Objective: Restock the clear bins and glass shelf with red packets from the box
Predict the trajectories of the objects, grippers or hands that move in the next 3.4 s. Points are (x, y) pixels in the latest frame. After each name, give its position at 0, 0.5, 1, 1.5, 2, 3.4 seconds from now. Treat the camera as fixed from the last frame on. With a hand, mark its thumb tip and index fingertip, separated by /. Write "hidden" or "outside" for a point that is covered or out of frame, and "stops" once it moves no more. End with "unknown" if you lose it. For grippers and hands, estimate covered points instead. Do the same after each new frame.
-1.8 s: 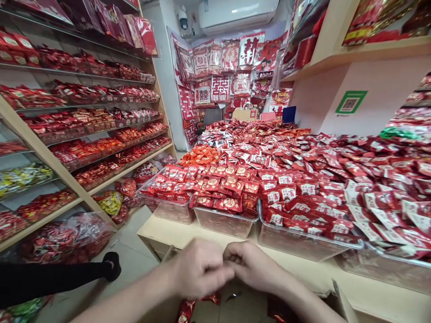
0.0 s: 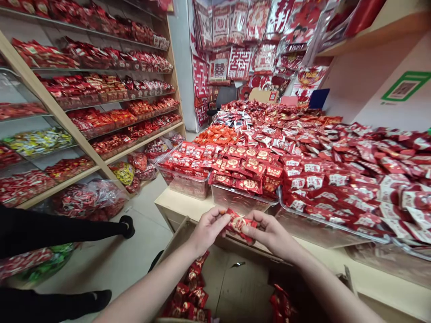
red packet with gold emblem: (239, 225) (235, 224) (231, 226) (233, 230) (245, 221) (239, 159)
left hand: (230, 218)/(232, 219) (236, 225)/(236, 223) (230, 224)/(229, 229) (231, 231)/(229, 231) (244, 225)/(235, 208) (240, 156)/(237, 155)
right hand: (243, 229)/(245, 230) (241, 228)/(242, 234) (234, 233)/(235, 233) (236, 226)/(236, 230) (254, 212)/(252, 212) (241, 222)/(242, 228)

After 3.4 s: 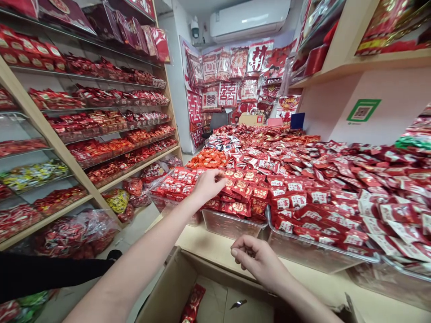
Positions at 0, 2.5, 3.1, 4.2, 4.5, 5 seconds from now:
red packet with gold emblem: hidden (223, 281) (229, 257) (233, 245) (230, 247) (225, 235)
red packet with gold emblem: hidden hidden (209, 276) (220, 276) (218, 272) (227, 260)
left hand: (228, 180)/(226, 179) (215, 298)/(214, 277) (223, 256)/(225, 250) (228, 246)/(232, 243) (226, 247)/(230, 243) (220, 239)/(224, 229)
right hand: (233, 250)/(234, 257) (227, 279)/(224, 274) (231, 251)/(235, 253) (239, 237)/(241, 243) (236, 241)/(237, 246) (218, 267)/(223, 267)

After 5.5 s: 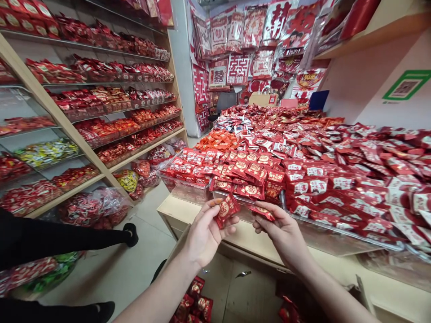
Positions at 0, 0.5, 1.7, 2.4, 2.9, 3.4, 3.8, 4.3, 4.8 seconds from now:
red packet with gold emblem: (226, 209) (237, 249) (231, 257) (230, 248) (228, 247) (240, 232) (238, 234) (233, 238) (232, 241)
red packet with gold emblem: (262, 213) (242, 219) (244, 226) (244, 223) (227, 220) (220, 204) (216, 200) (220, 206) (211, 178)
left hand: (221, 209)/(221, 203) (243, 223)/(247, 222) (235, 226)/(241, 234) (232, 219)/(233, 230) (229, 221)/(232, 222) (222, 204)/(220, 202) (218, 201)/(217, 198) (219, 206)/(211, 193) (212, 180)/(206, 170)
right hand: (259, 216)/(257, 204) (248, 238)/(243, 210) (254, 218)/(253, 228) (252, 219)/(252, 222) (240, 231)/(242, 233) (244, 233)/(249, 237) (243, 235)/(248, 238) (238, 239)/(242, 243) (238, 240)/(241, 245)

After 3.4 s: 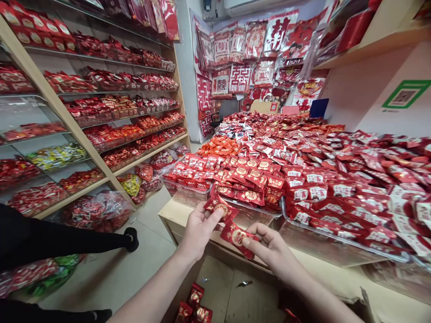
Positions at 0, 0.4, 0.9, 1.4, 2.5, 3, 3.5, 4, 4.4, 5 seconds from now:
red packet with gold emblem: (239, 238) (237, 240) (232, 244) (231, 247) (234, 243) (234, 242) (235, 241) (252, 216) (243, 229) (238, 225)
red packet with gold emblem: (220, 209) (216, 206) (219, 211) (211, 184) (238, 156) (239, 159) (238, 157) hidden hidden hidden
left hand: (222, 210)/(220, 207) (217, 207)/(217, 204) (218, 211)/(211, 198) (212, 186)/(207, 176) (241, 157)/(237, 154) (243, 159)/(239, 157) (242, 156)/(238, 157) (244, 196)/(247, 199) (241, 220)/(240, 229) (228, 213)/(232, 226)
right hand: (242, 239)/(248, 244) (241, 241)/(247, 245) (237, 246)/(241, 250) (237, 247)/(240, 252) (240, 244)/(242, 248) (241, 245)/(243, 248) (241, 242)/(244, 245) (260, 220)/(259, 226) (249, 226)/(251, 237) (246, 226)/(250, 235)

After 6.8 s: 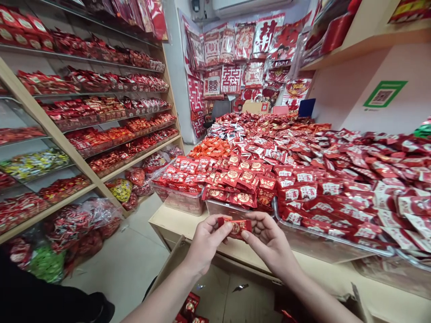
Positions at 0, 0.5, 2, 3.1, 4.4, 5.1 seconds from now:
red packet with gold emblem: (235, 227) (240, 229) (237, 240) (236, 240) (241, 235) (241, 229)
left hand: (232, 224)/(233, 221) (232, 224)/(225, 209) (232, 230)/(234, 229) (230, 229)/(236, 232) (231, 224)/(238, 223) (236, 224)/(238, 217)
right hand: (245, 231)/(247, 221) (251, 238)/(243, 234) (242, 236)/(242, 239) (242, 236)/(241, 235) (248, 228)/(245, 231) (250, 225)/(246, 229)

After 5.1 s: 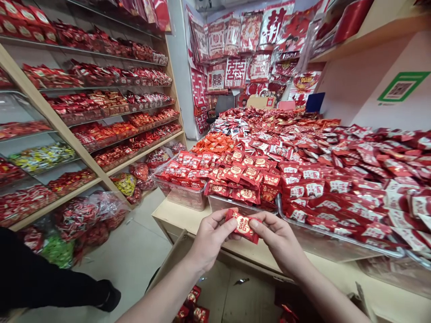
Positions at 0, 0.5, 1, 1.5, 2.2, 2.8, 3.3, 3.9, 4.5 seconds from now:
red packet with gold emblem: (243, 225) (239, 232) (236, 234) (247, 226) (247, 221) (249, 227) (250, 231) (247, 236) (229, 173)
left hand: (238, 220)/(240, 213) (236, 225)/(237, 221) (233, 231)/(232, 219) (241, 227)/(236, 211) (239, 228)/(239, 219) (238, 236)/(239, 229) (240, 229)/(237, 228) (238, 233)/(235, 223) (219, 181)/(219, 177)
right hand: (252, 222)/(249, 225) (248, 224)/(249, 233) (245, 226)/(242, 231) (256, 216)/(252, 221) (262, 224)/(261, 220) (259, 228)/(260, 226) (256, 223)/(258, 225) (252, 225)/(250, 226) (249, 225)/(248, 235)

